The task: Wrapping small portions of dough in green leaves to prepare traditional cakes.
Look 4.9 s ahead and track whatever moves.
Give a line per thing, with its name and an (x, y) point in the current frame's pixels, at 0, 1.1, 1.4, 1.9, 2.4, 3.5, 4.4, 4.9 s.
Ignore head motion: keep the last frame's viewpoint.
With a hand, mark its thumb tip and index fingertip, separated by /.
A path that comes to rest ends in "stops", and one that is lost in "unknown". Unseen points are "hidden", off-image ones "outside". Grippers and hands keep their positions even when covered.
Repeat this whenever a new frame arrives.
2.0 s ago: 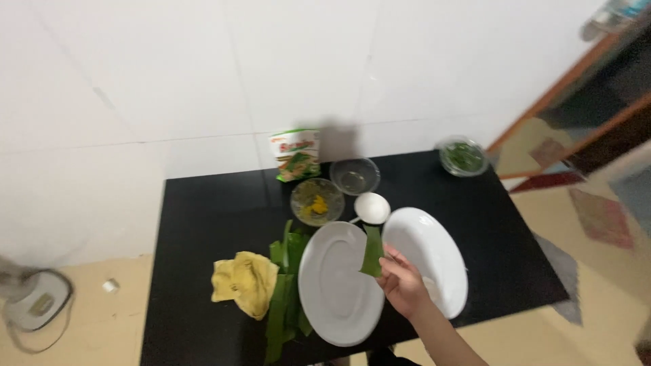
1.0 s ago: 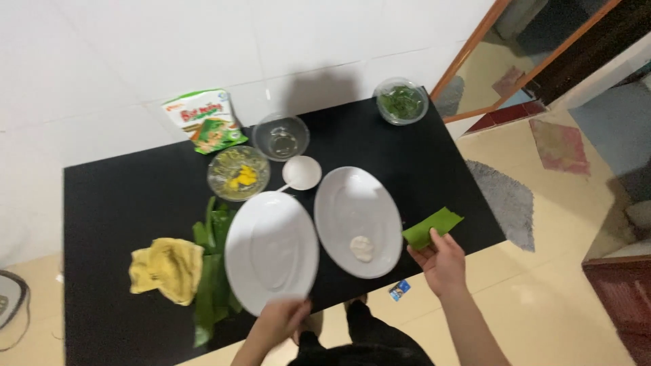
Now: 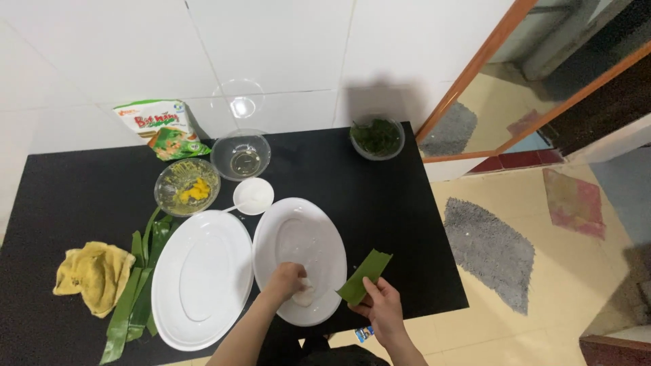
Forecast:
green leaf strip: (364, 277) (353, 277) (344, 263) (346, 258) (358, 255) (344, 252) (295, 271) (275, 284)
small portion of white dough: hidden (299, 265) (327, 281) (330, 275) (336, 277) (333, 280) (291, 301) (269, 311)
left hand: (301, 288)/(303, 277) (302, 269)/(302, 262) (327, 284)/(326, 272) (329, 273)/(333, 270) (341, 278)/(345, 261) (330, 275)/(328, 258) (278, 301)/(293, 287) (262, 303)/(276, 300)
right hand: (367, 280)/(359, 276) (351, 277)/(345, 279) (336, 268)/(331, 273) (330, 273)/(327, 267) (338, 276)/(336, 265) (333, 284)/(323, 263) (292, 303)/(284, 282) (270, 301)/(265, 294)

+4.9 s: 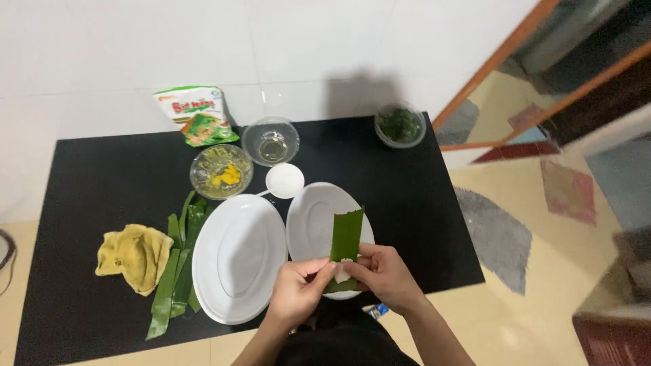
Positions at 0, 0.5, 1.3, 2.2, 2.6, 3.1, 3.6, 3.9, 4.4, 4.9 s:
green leaf strip: (345, 248) (320, 246) (320, 233) (328, 239) (325, 239) (328, 234) (379, 220) (397, 229) (392, 232) (392, 237)
small portion of white dough: (342, 271) (321, 270) (322, 254) (331, 263) (326, 266) (331, 256) (376, 236) (392, 244) (389, 248) (389, 252)
left hand: (337, 265)/(346, 263) (320, 261)/(304, 284) (326, 261)/(329, 255) (324, 255)/(314, 278) (325, 250)/(317, 271) (324, 245)/(333, 250) (334, 268)/(335, 254) (333, 262)/(335, 257) (337, 260)/(338, 254) (335, 256)/(336, 260)
right hand: (343, 262)/(334, 258) (321, 267)/(310, 247) (322, 252)/(319, 259) (333, 253)/(322, 259) (327, 257)/(318, 247) (334, 248)/(330, 225) (385, 230)/(375, 224) (400, 238)/(390, 233) (395, 241)/(387, 236) (395, 247)/(386, 241)

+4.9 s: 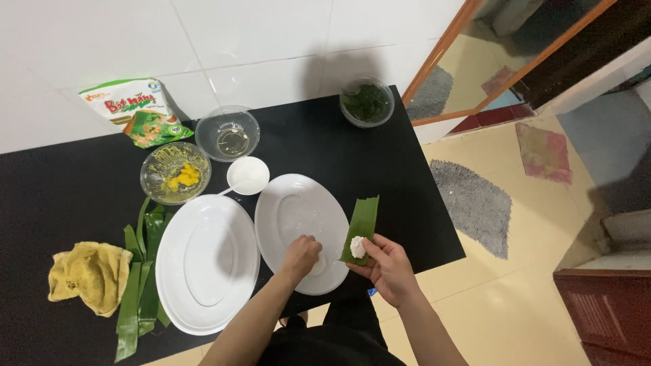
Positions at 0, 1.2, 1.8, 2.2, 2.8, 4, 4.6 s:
green leaf strip: (360, 230) (348, 229) (348, 232) (346, 233) (317, 245) (317, 221) (364, 213)
small portion of white dough: (358, 247) (344, 247) (343, 250) (341, 251) (315, 266) (317, 250) (360, 241)
left hand: (311, 251)/(312, 254) (310, 250)/(312, 256) (309, 260)/(308, 265) (314, 247)/(316, 244) (311, 258)/(309, 249) (306, 242)/(302, 236) (353, 235)/(356, 222)
right hand: (364, 241)/(355, 235) (351, 239)/(342, 235) (349, 241)/(341, 239) (348, 241)/(339, 241) (323, 254)/(310, 262) (321, 239)/(315, 250) (365, 235)/(345, 232)

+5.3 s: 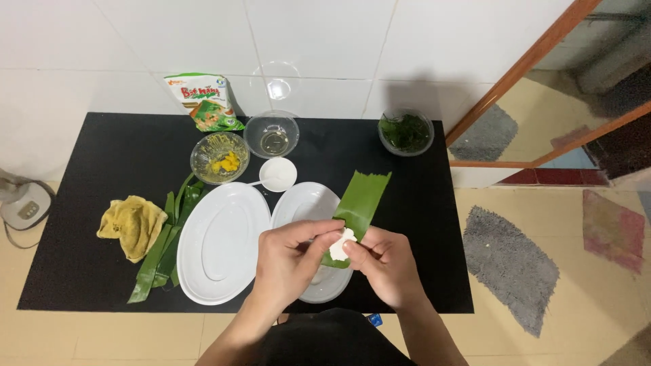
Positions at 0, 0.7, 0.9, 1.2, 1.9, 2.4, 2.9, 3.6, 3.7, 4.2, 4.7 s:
green leaf strip: (356, 217) (356, 210) (359, 214) (355, 217) (369, 217) (362, 222) (359, 230) (348, 235) (352, 237) (346, 233) (354, 230)
small portion of white dough: (342, 245) (342, 239) (339, 245) (337, 252) (349, 241) (346, 252) (343, 261) (336, 266) (337, 268) (332, 264) (340, 261)
left hand: (339, 237)/(342, 227) (337, 234)/(341, 224) (334, 234)/(340, 221) (338, 235)/(323, 231) (334, 243)/(332, 229) (334, 244)/(330, 238) (332, 250)/(327, 247) (329, 255)/(318, 251) (331, 257)/(320, 253) (326, 253)/(315, 251) (333, 256)/(326, 249)
right hand: (345, 247)/(337, 241) (350, 236)/(337, 232) (343, 240)/(337, 243) (342, 243)/(342, 258) (346, 243)/(346, 234) (357, 245)/(359, 272) (351, 253)/(349, 275) (352, 260)/(356, 290) (349, 260)/(353, 286) (344, 264)/(329, 265) (348, 261)/(338, 243)

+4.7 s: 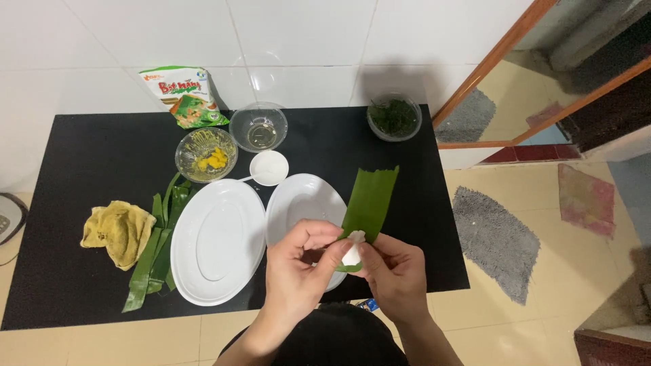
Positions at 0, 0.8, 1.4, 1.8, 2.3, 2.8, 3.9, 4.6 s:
green leaf strip: (365, 217) (363, 211) (370, 219) (355, 224) (344, 228) (348, 232) (340, 231) (345, 227)
small portion of white dough: (353, 249) (350, 238) (355, 249) (342, 259) (341, 261) (346, 267) (341, 267) (343, 259)
left hand: (347, 245)/(339, 238) (350, 249)/(349, 220) (351, 250)/(349, 215) (342, 237)/(349, 239) (335, 236)/(322, 261) (345, 244)/(350, 245) (341, 247)/(346, 246) (343, 242)/(351, 247)
right hand: (361, 248)/(348, 231) (358, 243)/(346, 228) (360, 240)/(353, 231) (343, 250)/(340, 259) (346, 255)/(346, 270) (354, 248)/(347, 269) (348, 254)/(335, 268) (351, 246)/(345, 264)

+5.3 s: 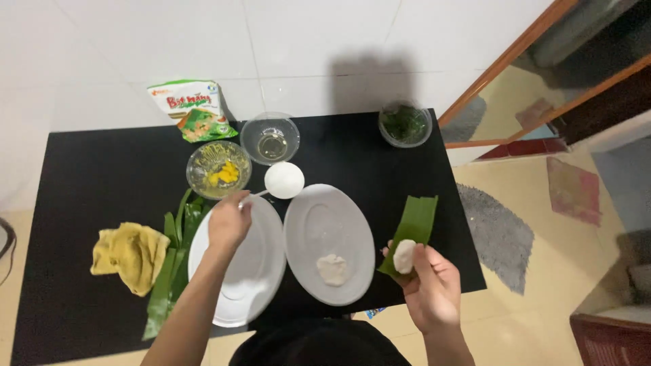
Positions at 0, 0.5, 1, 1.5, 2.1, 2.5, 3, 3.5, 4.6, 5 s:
green leaf strip: (411, 238) (369, 242) (380, 243) (403, 247) (388, 235) (372, 227) (364, 211) (368, 229) (380, 213) (399, 219)
small portion of white dough: (404, 256) (360, 264) (373, 266) (398, 268) (381, 255) (365, 246) (353, 229) (354, 243) (355, 229) (373, 230)
white plastic spoon: (267, 191) (266, 189) (274, 177) (277, 194) (262, 196) (208, 166) (221, 164) (227, 164) (335, 213) (376, 235)
small bit of yellow filling: hidden hidden hidden hidden hidden hidden hidden hidden (369, 223) (398, 228)
left hand: (250, 202)/(250, 192) (256, 196)/(255, 195) (275, 183)/(274, 179) (255, 218)/(271, 200) (247, 208)/(263, 193) (197, 173)/(203, 171) (207, 168)/(210, 169) (210, 173)/(217, 172) (280, 211)/(297, 207) (332, 262)/(352, 253)
right hand: (417, 245)/(398, 246) (366, 255)/(357, 246) (377, 258)/(367, 253) (404, 257)/(393, 250) (395, 244)/(381, 234) (379, 235)/(367, 228) (367, 221)/(357, 211) (376, 230)/(367, 222) (393, 219)/(376, 214) (409, 225)/(390, 219)

